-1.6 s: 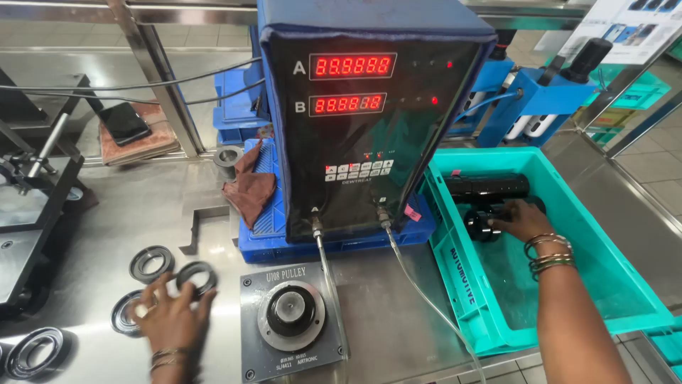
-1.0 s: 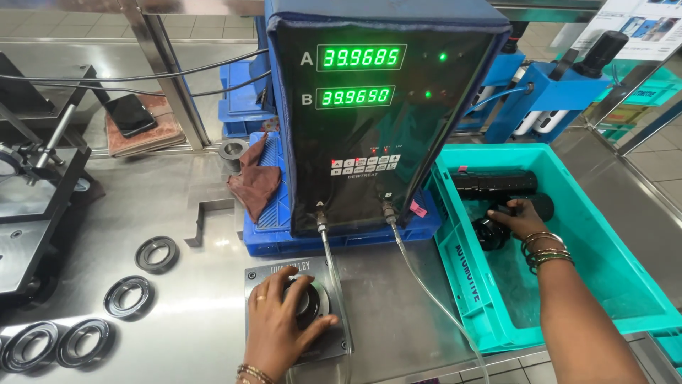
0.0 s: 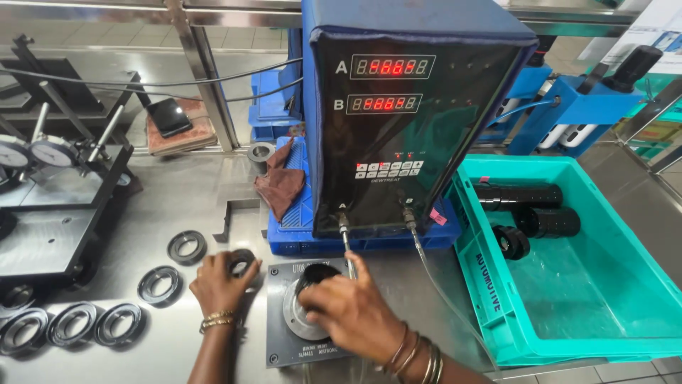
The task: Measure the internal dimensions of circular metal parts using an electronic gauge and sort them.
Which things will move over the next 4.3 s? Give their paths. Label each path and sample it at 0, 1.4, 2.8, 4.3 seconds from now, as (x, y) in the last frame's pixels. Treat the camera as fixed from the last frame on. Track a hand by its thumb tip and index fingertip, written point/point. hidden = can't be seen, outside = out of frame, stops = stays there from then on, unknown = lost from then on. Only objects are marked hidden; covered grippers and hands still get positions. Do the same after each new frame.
black metal pulley ring: (241, 263) (90, 342) stops
black metal pulley ring: (318, 286) (314, 297) (243, 223) (139, 338)
black metal pulley ring: hidden (397, 266) (313, 300) (241, 251)
left hand: (259, 263)/(236, 258) (333, 322)/(314, 272) (253, 239)/(248, 229) (266, 245)/(242, 244)
right hand: (312, 313)/(307, 302) (384, 273)/(401, 266) (506, 228)/(533, 208) (340, 296)/(347, 268)

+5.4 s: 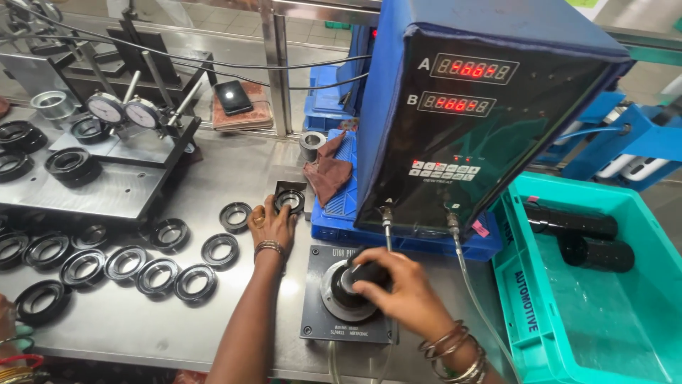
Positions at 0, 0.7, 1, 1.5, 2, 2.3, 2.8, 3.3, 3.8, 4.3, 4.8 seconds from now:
black metal pulley ring: (289, 199) (297, 233) (243, 258) (233, 257) stops
black metal pulley ring: (350, 286) (360, 289) (360, 289) (369, 289) (371, 295) (327, 232) (301, 222) (297, 248) (234, 294) stops
black metal pulley ring: (368, 275) (451, 279) (460, 274) (462, 277) (432, 286) (377, 277) (361, 287) (360, 289) (366, 290) (369, 285) (301, 244)
black metal pulley ring: (378, 271) (462, 274) (469, 272) (470, 275) (439, 281) (380, 277) (370, 287) (422, 276) (430, 277) (427, 274) (350, 293)
left hand: (295, 217)/(289, 206) (314, 239)/(298, 233) (262, 265)/(242, 260) (389, 314)/(369, 261) (378, 317)/(363, 268) (343, 241)/(312, 217) (313, 236)/(304, 228) (310, 256)/(291, 249) (387, 318)/(367, 263) (385, 312)/(370, 261) (317, 251)/(298, 242)
right hand: (356, 286)/(360, 262) (456, 275)/(460, 259) (464, 274)/(470, 258) (464, 278)/(470, 262) (436, 285)/(441, 262) (367, 300)/(369, 273) (363, 293)/(366, 274) (422, 276)/(435, 251) (427, 273)/(438, 262) (426, 270)/(437, 265) (342, 316)/(351, 300)

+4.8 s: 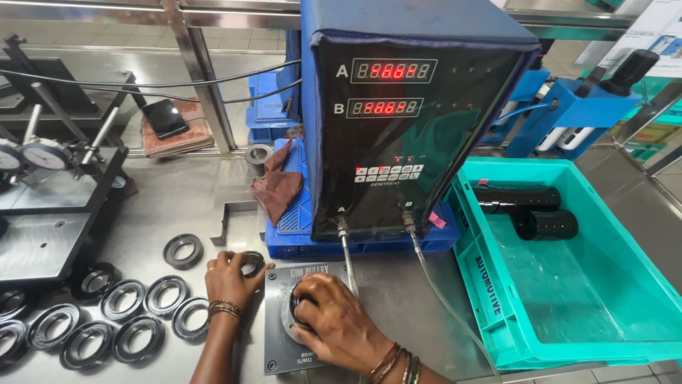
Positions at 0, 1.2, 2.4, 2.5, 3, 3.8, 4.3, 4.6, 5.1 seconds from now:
black metal pulley ring: (249, 263) hidden (126, 310) stops
black metal pulley ring: (311, 303) (307, 310) (244, 270) (240, 260) (243, 239) (172, 300) stops
black metal pulley ring: hidden (538, 240) (304, 289) (300, 294) (315, 300) (319, 304) (323, 304) (246, 260) (244, 243)
black metal pulley ring: hidden hidden hidden hidden (354, 284) (381, 269) (376, 277) (329, 286) (314, 303)
black metal pulley ring: hidden hidden hidden hidden (367, 280) (397, 263) (390, 270) (340, 284) (327, 301)
left hand: (271, 267)/(249, 261) (245, 299)/(227, 283) (266, 279)/(246, 274) (262, 272)/(247, 264) (259, 249)/(244, 245) (343, 321)/(321, 278) (344, 320)/(324, 280) (275, 259)/(243, 245) (262, 255)/(254, 245)
right hand: (296, 334)/(302, 316) (525, 242)/(547, 220) (309, 320)/(292, 323) (305, 323)/(290, 327) (337, 298)/(343, 277) (377, 268)/(381, 255) (370, 275)/(374, 260) (318, 306)/(318, 288) (311, 325)/(306, 307)

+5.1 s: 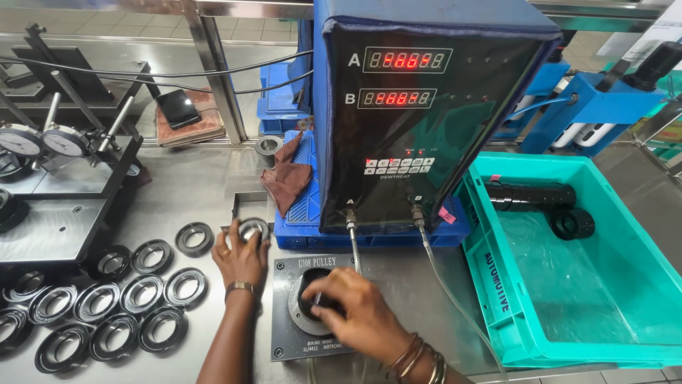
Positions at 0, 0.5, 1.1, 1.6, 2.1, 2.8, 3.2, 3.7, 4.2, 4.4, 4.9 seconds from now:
black metal pulley ring: (252, 231) (239, 263) (148, 364) stops
black metal pulley ring: (318, 292) (321, 291) (318, 295) (260, 241) (249, 236) (222, 266) (153, 317) stops
black metal pulley ring: (331, 292) (379, 265) (384, 257) (327, 285) (318, 294) (318, 294) (322, 290) (324, 287) (259, 264) (253, 247) (248, 253)
black metal pulley ring: (571, 224) (571, 224) (571, 224) (571, 224) (571, 224) (565, 228) (576, 192) (393, 260) (322, 284) (320, 289) (326, 291)
black metal pulley ring: hidden hidden hidden hidden hidden hidden (587, 195) (405, 251) (353, 277) (332, 288) (385, 266)
left hand: (269, 244)/(262, 235) (258, 276)/(239, 271) (342, 318)/(314, 268) (289, 244)/(255, 232) (269, 248)/(255, 238) (246, 273)/(216, 272) (319, 303)/(291, 263) (347, 308)/(320, 265) (277, 270)/(253, 263) (272, 258)/(258, 248) (268, 263)/(245, 252)
right hand: (315, 313)/(310, 295) (377, 263)/(383, 247) (384, 254)/(393, 248) (313, 312)/(324, 292) (474, 197)/(491, 185) (554, 220)/(592, 219) (580, 184)/(598, 176) (392, 260)/(399, 240) (326, 315)/(296, 304) (316, 313)/(308, 291) (380, 266)/(385, 247)

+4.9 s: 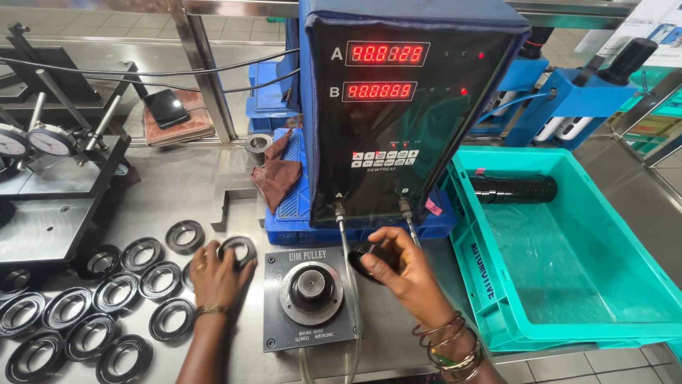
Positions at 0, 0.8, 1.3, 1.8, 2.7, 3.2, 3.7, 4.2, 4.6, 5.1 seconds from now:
black metal pulley ring: (235, 253) (192, 291) stops
black metal pulley ring: (311, 287) (308, 292) (305, 275) (242, 276) (207, 257) stops
black metal pulley ring: (372, 261) (394, 259) (372, 264) (303, 294) (305, 293) (305, 293) (305, 293) (305, 293) (305, 293) (313, 297)
black metal pulley ring: hidden hidden hidden hidden hidden hidden (474, 192) (477, 194) (474, 194) (487, 219)
left hand: (255, 262)/(232, 253) (325, 313)/(318, 274) (331, 289)/(302, 257) (258, 281)/(239, 275) (248, 360)/(244, 353) (250, 358)/(243, 351) (247, 354)/(243, 348) (257, 352)/(252, 348) (244, 358)/(240, 351) (341, 312)/(304, 271)
right hand: (364, 260)/(369, 242) (389, 251)/(400, 245) (363, 258)/(375, 251) (288, 329)/(292, 295) (512, 259)/(497, 243) (476, 202)/(466, 176) (467, 203)/(470, 186) (463, 208)/(475, 187) (461, 205)/(469, 185) (474, 206)/(470, 201)

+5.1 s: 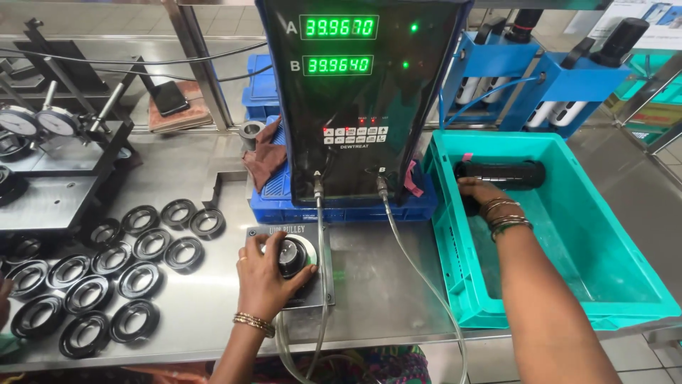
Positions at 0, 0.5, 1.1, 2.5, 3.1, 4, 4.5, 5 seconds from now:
black metal pulley ring: (287, 256) (283, 257) (225, 254) (165, 277) (165, 277) (165, 277) (142, 306) (148, 306)
black metal pulley ring: (470, 199) (400, 213) (250, 250) (270, 260) (224, 226) (224, 207) (169, 263) (162, 267)
black metal pulley ring: hidden (424, 205) hidden (323, 248) (303, 242) (274, 258) (274, 258) (276, 249)
black metal pulley ring: hidden (439, 204) hidden (340, 242) (314, 240) (320, 246) (338, 231) (338, 227)
left hand: (311, 270)/(279, 232) (305, 269)/(282, 235) (244, 262)/(228, 252) (302, 273)/(275, 234) (267, 226)/(230, 212) (233, 221)/(230, 210) (212, 263)/(189, 258) (301, 262)/(273, 236)
right hand: (457, 186)/(455, 182) (430, 200)/(436, 186) (260, 273)/(242, 264) (327, 244)/(331, 229) (294, 247)/(301, 227) (313, 248)/(318, 230) (327, 225)/(342, 218) (330, 219)/(341, 216)

